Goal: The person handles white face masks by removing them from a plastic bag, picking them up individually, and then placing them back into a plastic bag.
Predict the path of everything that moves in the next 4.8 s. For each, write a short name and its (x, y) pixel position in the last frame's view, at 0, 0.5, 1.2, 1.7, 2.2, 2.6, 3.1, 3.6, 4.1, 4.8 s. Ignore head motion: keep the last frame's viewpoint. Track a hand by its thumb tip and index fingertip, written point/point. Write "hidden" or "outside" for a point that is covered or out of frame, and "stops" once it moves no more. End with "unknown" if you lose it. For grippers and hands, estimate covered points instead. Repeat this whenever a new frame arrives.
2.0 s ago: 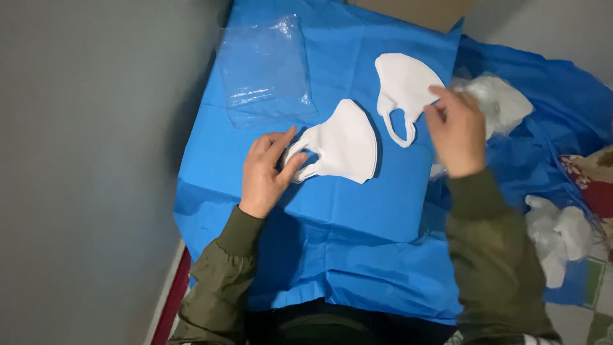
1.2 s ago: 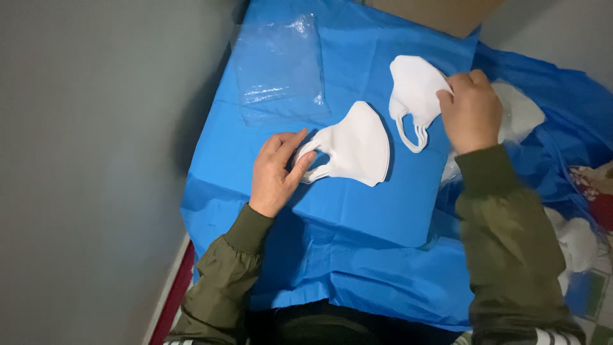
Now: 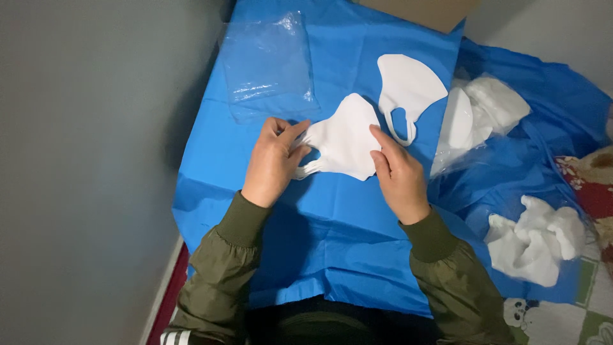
white face mask: (409, 85) (409, 85) (407, 84) (406, 82) (400, 106) (373, 126) (348, 137) stops
left hand: (303, 147)/(305, 124) (301, 147)/(302, 127) (300, 147)/(294, 124) (300, 146)/(294, 124) (311, 147)/(293, 108) (320, 132)/(315, 103) (309, 145)/(312, 120) (305, 148)/(305, 124) (303, 142)/(297, 118) (303, 143)/(298, 119)
right hand: (376, 151)/(373, 126) (374, 156)/(366, 139) (416, 93)/(442, 61) (418, 97)/(439, 67) (433, 111)/(437, 106) (400, 151)/(413, 119) (377, 155)/(377, 128) (371, 156)/(364, 138) (416, 92)/(433, 55) (437, 88)/(437, 82)

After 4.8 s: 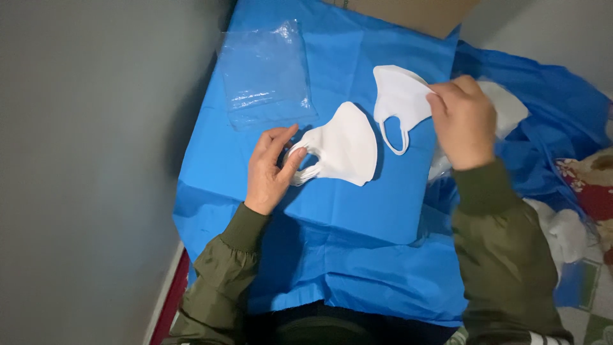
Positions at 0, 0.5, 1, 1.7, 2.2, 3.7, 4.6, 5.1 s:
white face mask: (402, 98) (375, 145) (347, 143) (343, 145) (345, 145) hidden hidden hidden
white face mask: hidden (407, 95) (407, 95) (407, 95) (400, 95) (347, 144) hidden hidden
stack of white face masks: (344, 147) (344, 147) (344, 147) (344, 147) (344, 147) (346, 146) (347, 148) (355, 153)
left hand: (302, 150)/(297, 127) (336, 166)/(323, 116) (311, 145)/(310, 123) (305, 156)/(303, 131) (300, 149)/(288, 121) (309, 146)/(308, 128) (355, 141)/(326, 128) (354, 169)/(336, 143)
right hand: (434, 95)/(434, 89) (404, 158)/(413, 125) (372, 157)/(378, 130) (371, 155)/(365, 143) (414, 99)/(428, 68) (373, 157)/(378, 132) (365, 160)/(383, 137) (364, 173)/(392, 130)

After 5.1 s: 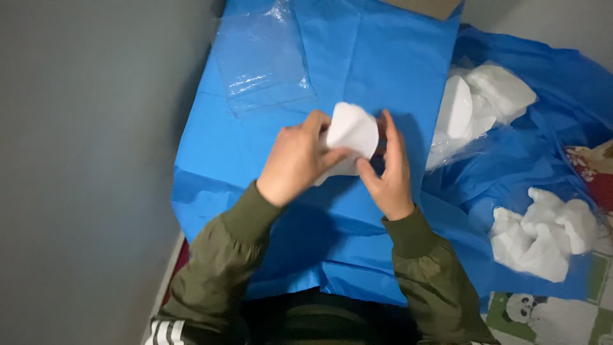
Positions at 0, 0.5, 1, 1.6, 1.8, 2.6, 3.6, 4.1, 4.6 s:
stack of white face masks: (347, 137) (332, 180) (328, 178) (327, 175) (314, 173) (297, 175) (296, 157) (299, 152) (287, 145)
clear plastic bag: (263, 59) (263, 59) (263, 59) (263, 59) (263, 59) (275, 74) (287, 91) (298, 89) (296, 84)
left hand: (347, 154)/(328, 127) (326, 188)/(325, 155) (333, 183)/(325, 163) (285, 217)/(287, 173) (281, 206)/(274, 172) (261, 99)/(268, 95) (265, 133)/(263, 106) (290, 141)/(259, 117) (282, 133)/(275, 126)
right hand: (358, 158)/(386, 114) (345, 186)/(362, 142) (337, 185)/(350, 148) (345, 188)/(372, 135) (335, 181)/(359, 132) (317, 173)/(315, 141) (313, 152)/(308, 134) (314, 147)/(312, 130) (321, 157)/(293, 127)

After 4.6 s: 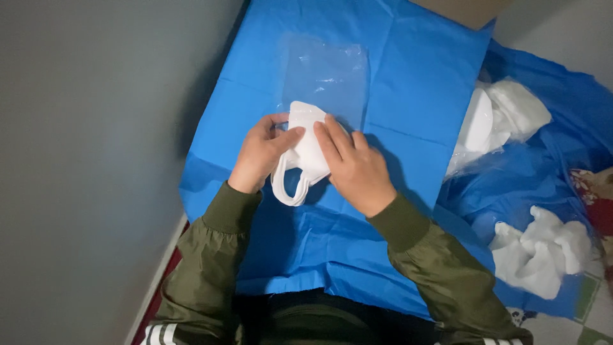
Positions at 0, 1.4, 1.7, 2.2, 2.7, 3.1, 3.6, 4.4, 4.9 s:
stack of white face masks: (309, 144) (309, 81) (307, 79) (300, 76) (313, 74) (312, 76) (313, 78) (328, 97) (329, 108)
clear plastic bag: (324, 81) (309, 84) (308, 83) (304, 82) (309, 80) (310, 82) (313, 85) (324, 104) (322, 117)
left hand: (305, 130)/(296, 122) (287, 141)/(290, 127) (284, 139)/(283, 122) (290, 145)/(283, 131) (298, 119)/(283, 74) (286, 142)/(284, 125) (284, 126)/(281, 102) (304, 139)/(309, 108) (298, 156)/(308, 141)
right hand: (341, 158)/(319, 125) (312, 110)/(289, 75) (315, 113)/(294, 77) (324, 132)/(315, 88) (312, 125)/(323, 97) (319, 147)/(330, 112) (298, 162)/(311, 137) (336, 179)/(325, 157) (360, 181)/(343, 161)

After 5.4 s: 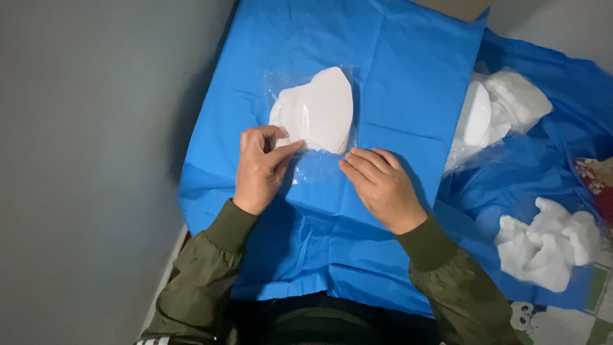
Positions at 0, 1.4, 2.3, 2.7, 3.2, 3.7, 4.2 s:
stack of white face masks: (315, 113) (314, 107) (608, 116) (520, 100) stops
clear plastic bag: (312, 120) (313, 107) (608, 114) (520, 100) stops
stack of white face masks: (520, 248) (520, 248) (520, 248) (520, 248) (520, 248) (521, 238) (531, 227)
clear plastic bag: hidden hidden hidden hidden (513, 249) (507, 237) (515, 226)
left hand: (289, 149)/(301, 146) (287, 145)/(259, 103) (362, 189)/(360, 152) (359, 186)/(366, 165) (363, 187)/(370, 173) (360, 182)/(370, 169) (359, 183)/(369, 176)
right hand: (351, 172)/(341, 163) (346, 133)/(347, 134) (601, 160)/outside (509, 131)/(524, 117) (565, 258)/(584, 282) (533, 263)/(537, 259) (532, 253)/(522, 250)

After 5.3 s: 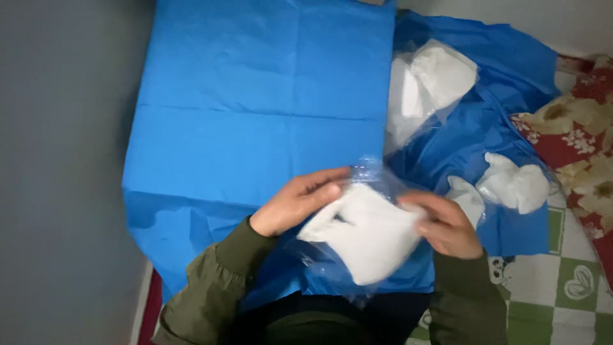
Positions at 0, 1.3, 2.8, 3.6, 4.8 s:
stack of white face masks: (369, 231) (295, 148) (346, 90) stops
clear plastic bag: (364, 228) (206, 28) (194, 33) stops
left hand: (340, 190)/(349, 172) (189, 28)/outside (271, 161)/(271, 147) stops
right hand: (420, 227)/(407, 195) (318, 162)/(333, 122) (379, 97)/(383, 72) (366, 93)/(375, 74) (366, 93)/(376, 76)

